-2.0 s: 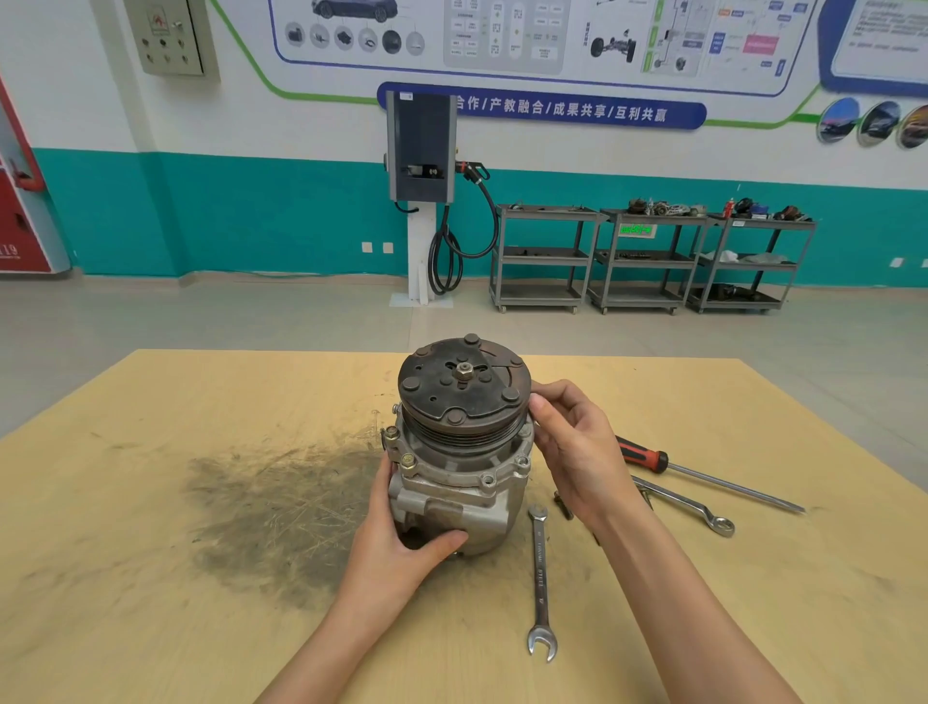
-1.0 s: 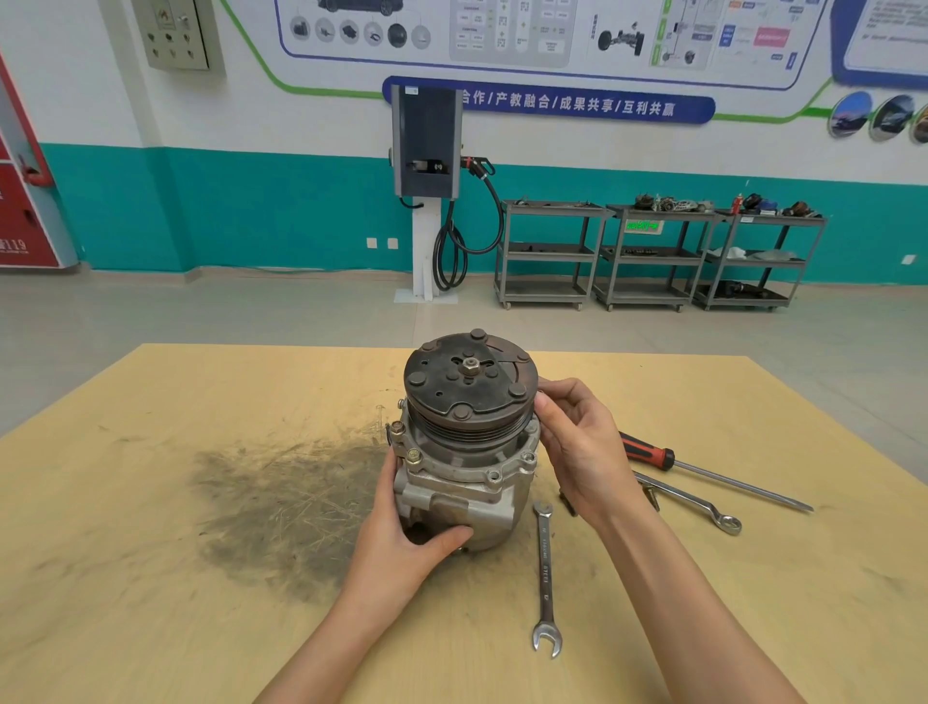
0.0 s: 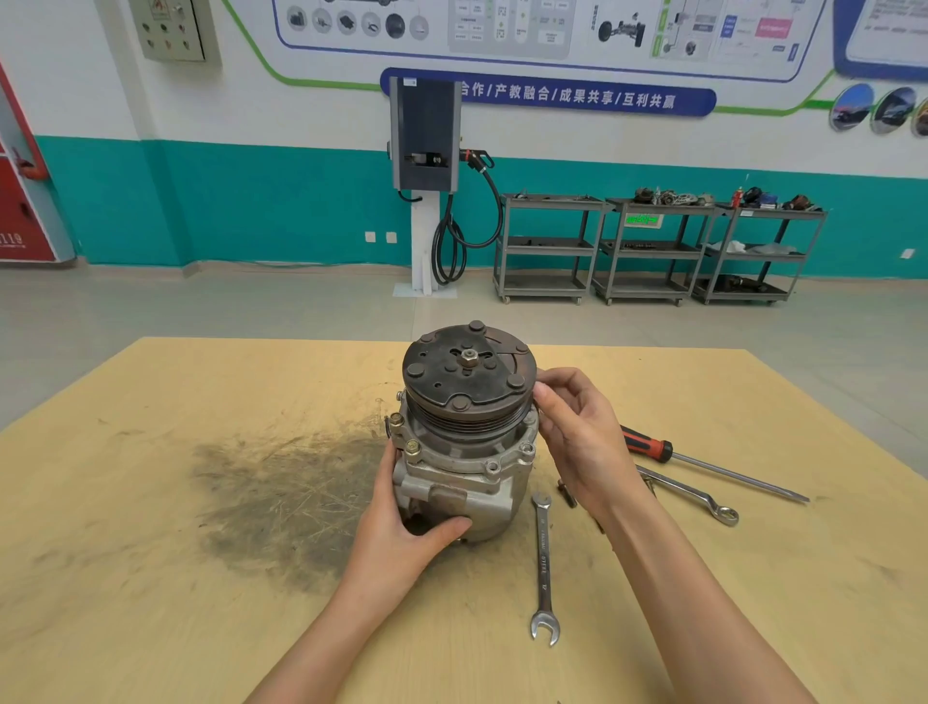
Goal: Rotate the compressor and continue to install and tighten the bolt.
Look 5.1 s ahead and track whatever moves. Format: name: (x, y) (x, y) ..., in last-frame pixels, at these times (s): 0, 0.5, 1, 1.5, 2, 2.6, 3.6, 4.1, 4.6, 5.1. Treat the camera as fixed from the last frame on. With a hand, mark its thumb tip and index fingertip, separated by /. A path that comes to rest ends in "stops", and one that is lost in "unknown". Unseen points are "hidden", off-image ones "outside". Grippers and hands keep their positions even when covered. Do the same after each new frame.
silver open-end wrench: (544, 568) (544, 568) (544, 568) (544, 568) (544, 568) (544, 568) (544, 568) (541, 567) (546, 577) (605, 606)
right hand: (536, 386)/(530, 378) (533, 386)/(524, 376) (536, 386)/(524, 376) (536, 387)/(525, 378) (536, 387)/(524, 378) (536, 386)/(525, 379) (547, 481)/(568, 502) (554, 532)/(520, 517) (559, 551)/(526, 551) (554, 530)/(540, 532)

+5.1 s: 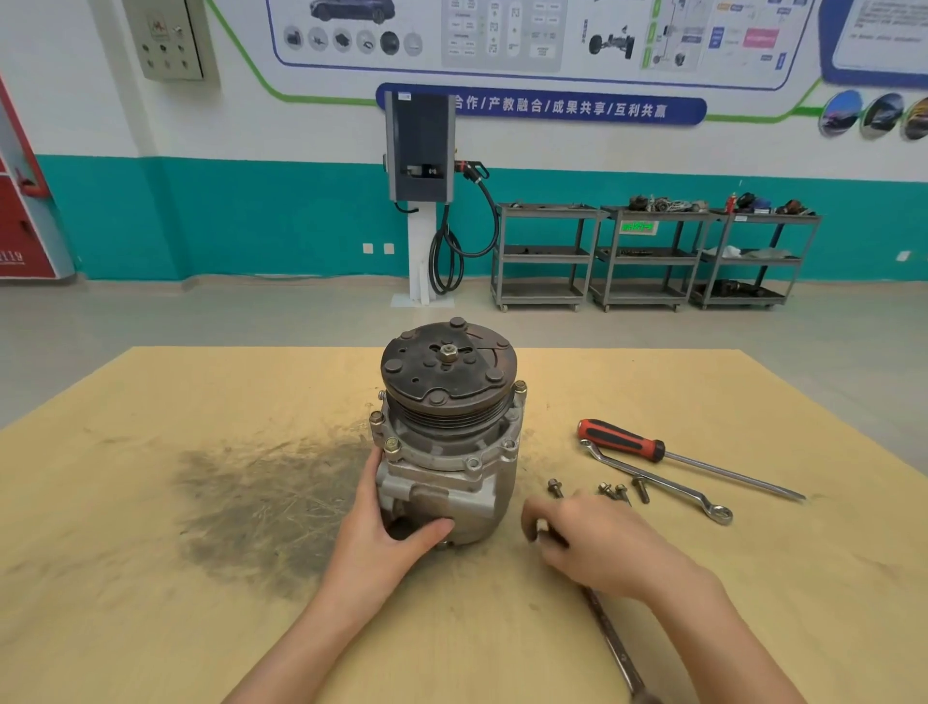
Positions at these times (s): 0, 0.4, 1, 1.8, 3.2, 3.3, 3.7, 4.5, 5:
silver open-end wrench: (594, 607) (600, 617) (573, 559) (584, 474) (588, 354) (579, 348) (577, 359) (572, 354) (584, 357)
right hand: (543, 530)/(528, 533) (563, 562)/(588, 568) (551, 517)/(574, 521) (580, 471)/(579, 445) (582, 339)/(562, 355) (575, 332)/(557, 351) (570, 346)/(553, 361) (564, 341)/(549, 357) (580, 340)/(559, 360)

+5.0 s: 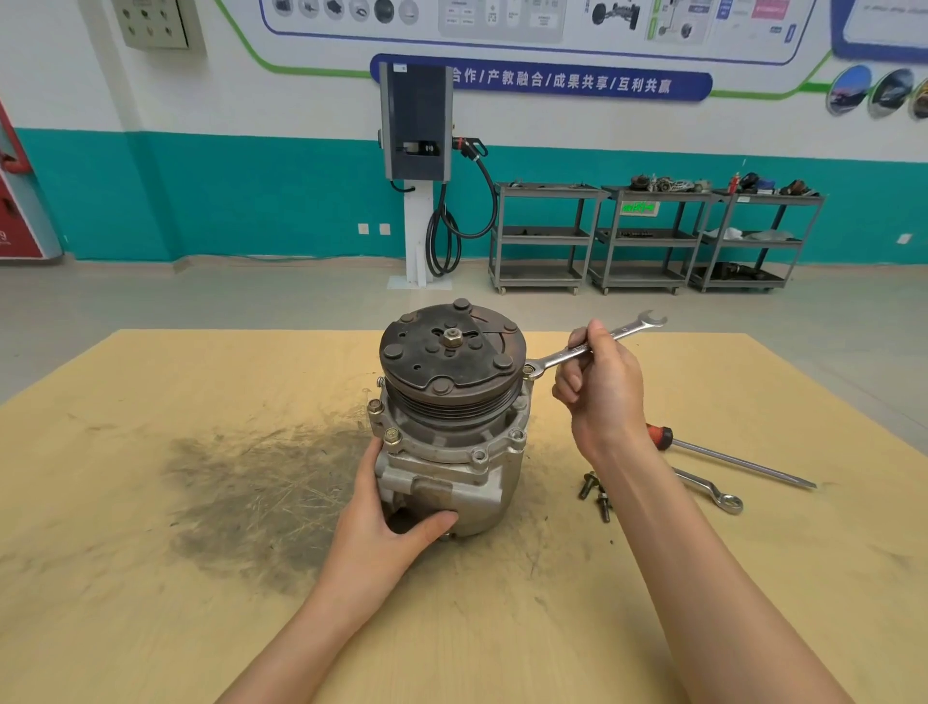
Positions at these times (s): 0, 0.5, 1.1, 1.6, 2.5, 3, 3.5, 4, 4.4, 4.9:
silver open-end wrench: (596, 343) (591, 341) (577, 340) (582, 341) (583, 341) (596, 349) (586, 343) (596, 350) (587, 342) (606, 365)
right hand: (590, 324)/(568, 345) (585, 321)/(557, 337) (571, 325)/(543, 334) (577, 323)/(558, 345) (579, 321)/(557, 347) (593, 329)/(567, 355) (580, 324)/(556, 345) (591, 330)/(565, 353) (579, 323)/(557, 347) (599, 346)/(567, 365)

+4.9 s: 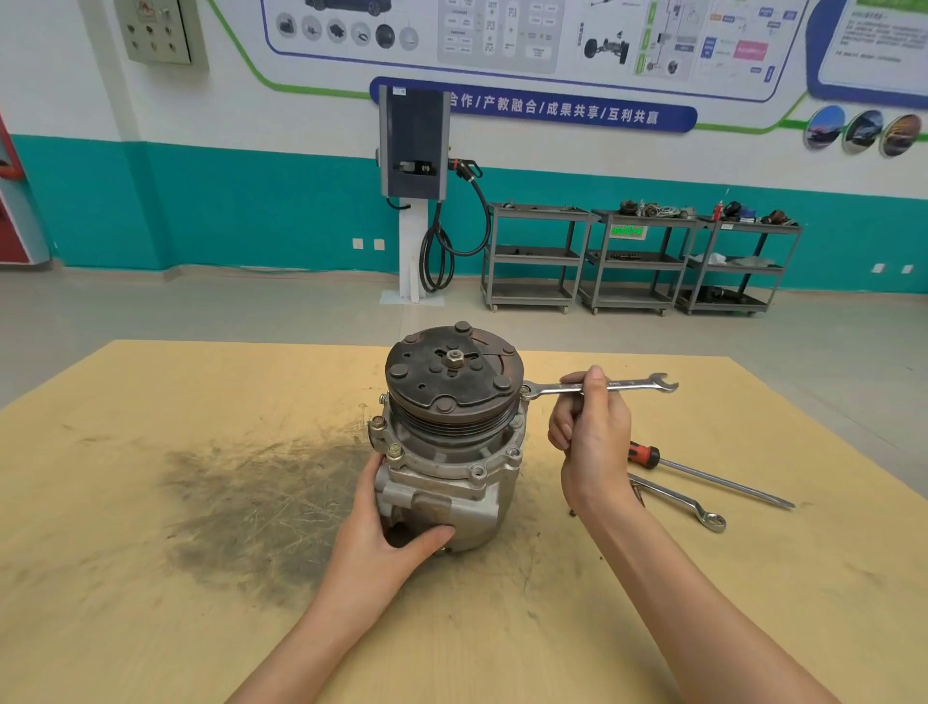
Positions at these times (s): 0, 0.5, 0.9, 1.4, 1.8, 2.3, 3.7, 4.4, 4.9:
silver open-end wrench: (597, 386) (596, 376) (602, 447) (596, 378) (609, 399) (566, 463) (600, 359) (600, 380) (607, 380)
right hand: (591, 368)/(560, 386) (587, 358)/(558, 376) (586, 426)/(563, 418) (597, 358)/(559, 376) (607, 380)/(568, 390) (554, 451)/(540, 415) (608, 334)/(580, 358) (613, 358)/(579, 378) (615, 359)/(582, 380)

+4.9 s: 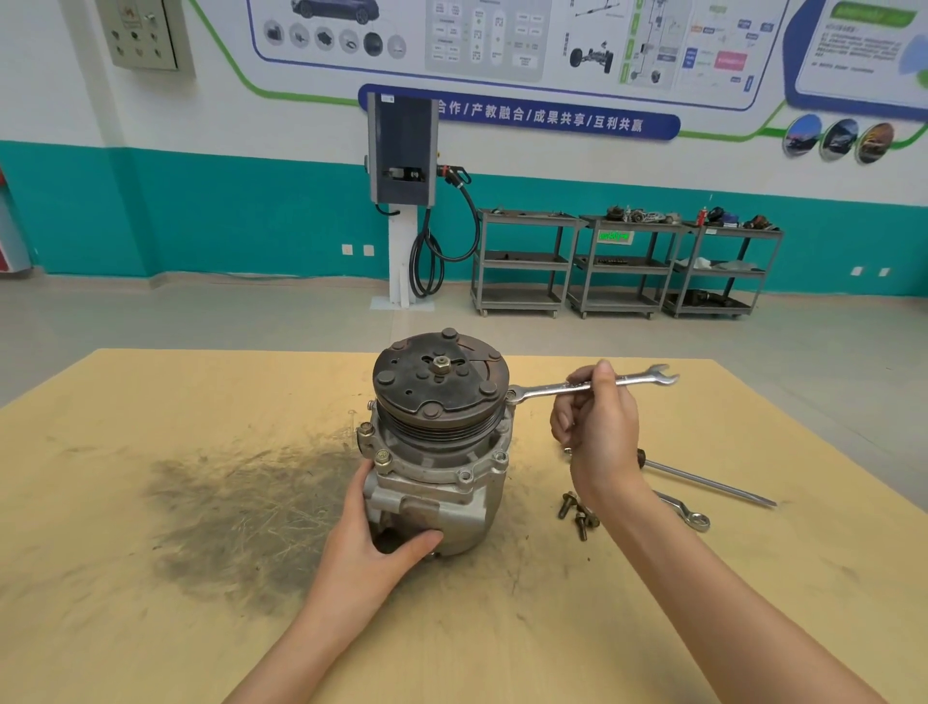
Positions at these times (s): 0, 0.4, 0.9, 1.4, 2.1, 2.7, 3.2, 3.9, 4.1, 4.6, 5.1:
silver open-end wrench: (592, 385) (568, 374) (565, 373) (540, 357) (613, 403) (598, 416) (572, 382) (585, 397) (574, 383) (581, 391) (617, 425)
right hand: (599, 364)/(568, 385) (569, 354)/(554, 373) (567, 351)/(548, 373) (536, 337)/(521, 359) (624, 380)/(591, 398) (598, 396)/(569, 409) (575, 361)/(555, 378) (588, 379)/(561, 393) (574, 363)/(554, 381) (587, 371)/(559, 388) (603, 407)/(580, 429)

